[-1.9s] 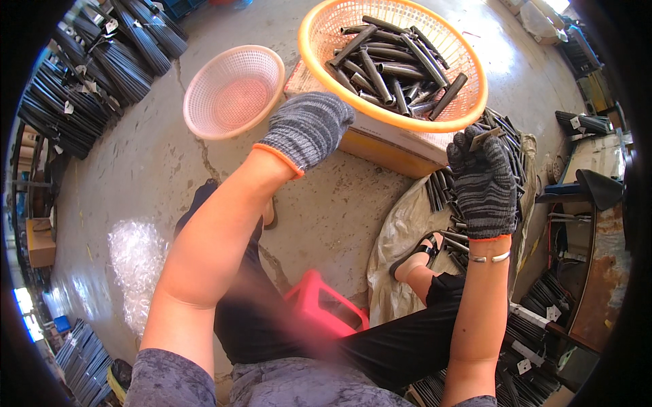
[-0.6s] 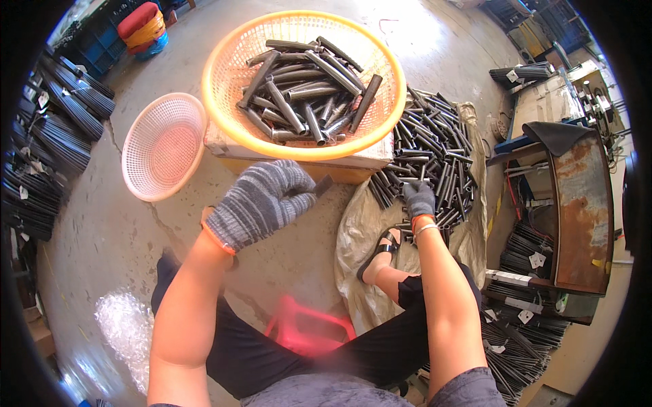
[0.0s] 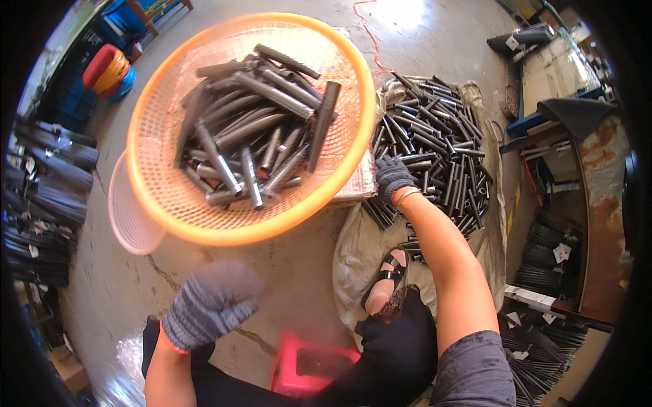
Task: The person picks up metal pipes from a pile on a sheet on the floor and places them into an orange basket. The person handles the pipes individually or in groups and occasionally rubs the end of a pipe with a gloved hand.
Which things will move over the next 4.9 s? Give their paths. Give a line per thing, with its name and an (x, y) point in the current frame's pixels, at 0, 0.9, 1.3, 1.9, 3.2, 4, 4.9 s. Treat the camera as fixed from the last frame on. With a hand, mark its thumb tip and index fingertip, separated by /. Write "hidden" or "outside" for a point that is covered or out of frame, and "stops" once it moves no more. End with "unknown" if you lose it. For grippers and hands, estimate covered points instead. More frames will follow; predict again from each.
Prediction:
left hand: (259, 304)/(258, 293) (291, 305)/(295, 297) (298, 310)/(301, 302) (291, 313)/(296, 304) (285, 323)/(288, 318) (290, 321)/(294, 314) (298, 317)/(298, 309)
right hand: (377, 182)/(375, 167) (361, 183)/(361, 180) (364, 190)/(360, 184) (403, 220)/(404, 218) (363, 150)/(362, 146) (370, 171)/(371, 170) (416, 215)/(421, 205)

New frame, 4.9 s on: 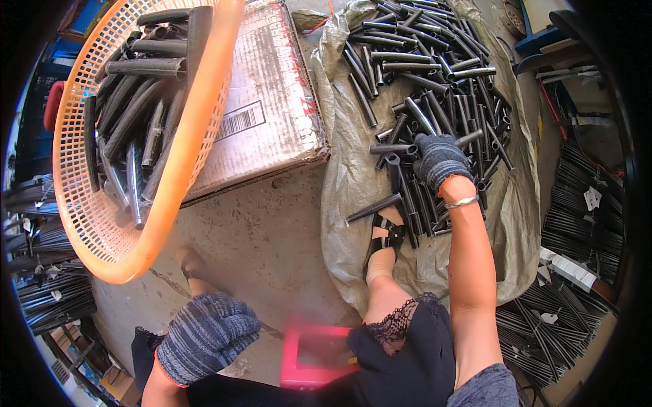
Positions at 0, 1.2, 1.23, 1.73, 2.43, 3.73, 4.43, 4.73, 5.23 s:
right hand: (418, 162)/(422, 147) (448, 140)/(465, 127) (467, 140)/(486, 133) (469, 149)/(483, 138) (431, 152)/(454, 135) (432, 149)/(454, 123) (476, 209)/(489, 221) (462, 216)/(480, 215) (473, 202)/(479, 195)

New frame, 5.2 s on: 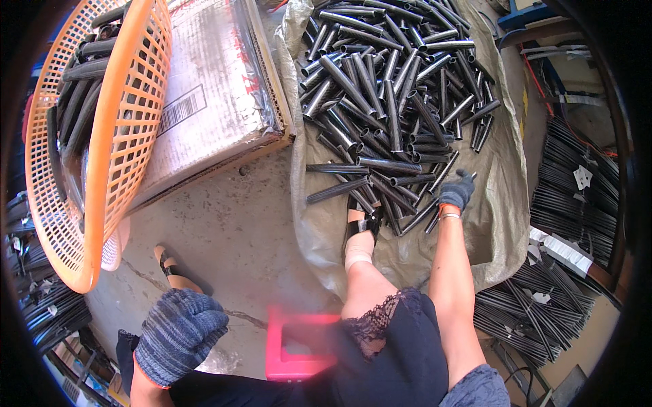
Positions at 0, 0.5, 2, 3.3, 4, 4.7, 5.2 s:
pair of dark metal pipes: hidden hidden hidden (200, 302) (121, 359) (80, 323) (60, 304)
left hand: (219, 333)/(221, 326) (219, 332)/(221, 325) (215, 336)/(215, 328) (185, 390)/(180, 374) (94, 352)/(77, 321) (50, 295)/(33, 262) unknown
right hand: (448, 172)/(453, 165) (385, 93)/(392, 67) (318, 193)/(312, 184) (224, 353)/(208, 302) (84, 357)/(63, 345) (121, 368)/(105, 342) (100, 319)/(98, 302)

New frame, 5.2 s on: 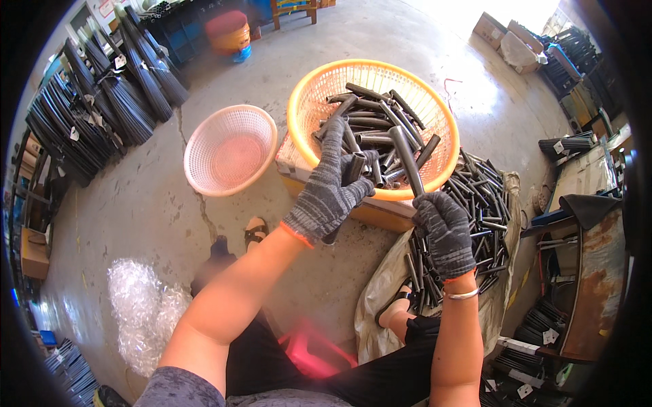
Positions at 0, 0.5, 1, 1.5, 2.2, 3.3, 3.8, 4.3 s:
small flat metal blade: hidden hidden hidden hidden hidden (464, 189) (406, 209) hidden
pair of dark metal pipes: (375, 178) (369, 204) (373, 196) (376, 207) (378, 218) (360, 242) (356, 231) (362, 222)
left hand: (370, 183)/(345, 124) (376, 205)/(397, 185) (383, 213)/(388, 182) (385, 226)/(390, 198) (387, 233)/(393, 212) (380, 257)/(399, 232) (376, 242)/(390, 207) (391, 243)/(393, 202)
right hand: (420, 208)/(417, 204) (399, 219)/(393, 209) (431, 207)/(429, 193) (412, 217)/(415, 201) (413, 207)/(417, 201) (454, 193)/(459, 189) (419, 221)/(424, 209) (401, 220)/(404, 215)

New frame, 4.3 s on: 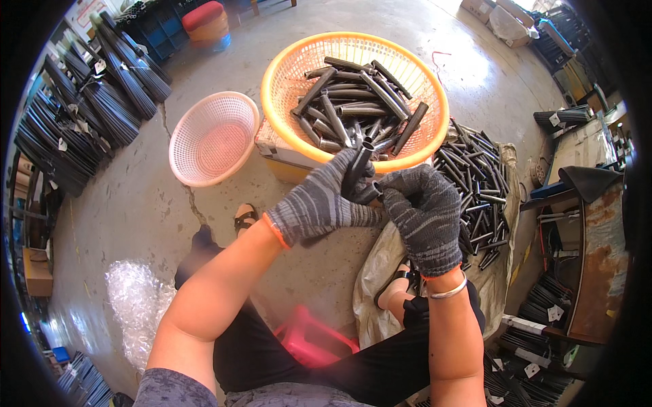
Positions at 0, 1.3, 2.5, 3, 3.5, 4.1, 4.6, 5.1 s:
small flat metal blade: hidden hidden hidden (392, 188) (389, 193) (386, 199) (382, 205) (393, 183)
pair of dark metal pipes: (344, 198) (354, 202) (337, 220) (334, 224) (334, 229) (326, 226) (323, 229) (328, 231)
left hand: (378, 220)/(377, 174) (376, 214)/(386, 194) (349, 232)/(358, 227) (358, 227)/(376, 195) (357, 237)/(377, 213) (352, 238)/(376, 171) (353, 233)/(376, 171) (355, 236)/(382, 178)
right hand: (387, 193)/(390, 187) (403, 175)/(407, 172) (372, 217)/(371, 209) (386, 204)/(391, 196) (372, 219)/(368, 206) (387, 208)/(383, 202) (381, 213)/(382, 208) (390, 195)/(396, 193)

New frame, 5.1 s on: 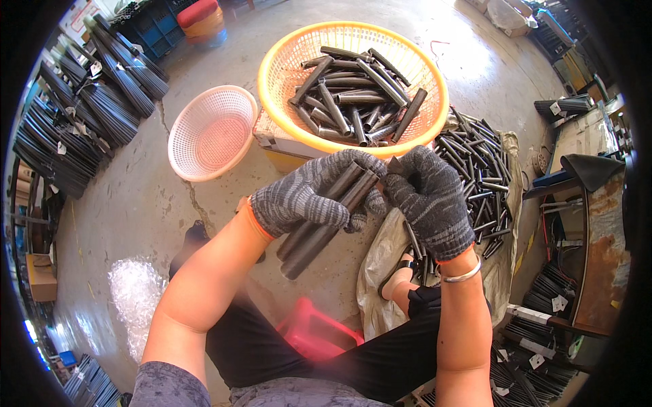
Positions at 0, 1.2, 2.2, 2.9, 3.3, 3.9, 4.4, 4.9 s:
small flat metal blade: (393, 168) (405, 170) (473, 143) (387, 196) (386, 208) (433, 163) (460, 151) hidden
pair of dark metal pipes: (326, 217) (359, 223) (322, 88) (312, 85) stops
left hand: (355, 221)/(382, 163) (358, 231)/(385, 217) (296, 112)/(311, 107) (363, 190)/(370, 160) (354, 195)/(359, 184) (330, 188)/(341, 151) (330, 183)/(342, 157) (341, 197)/(355, 168)
right hand: (391, 180)/(397, 178) (418, 159)/(422, 154) (472, 149)/(471, 142) (390, 197)/(377, 189) (391, 210)/(385, 199) (441, 164)/(433, 149) (459, 164)/(462, 148) (430, 227)/(432, 228)

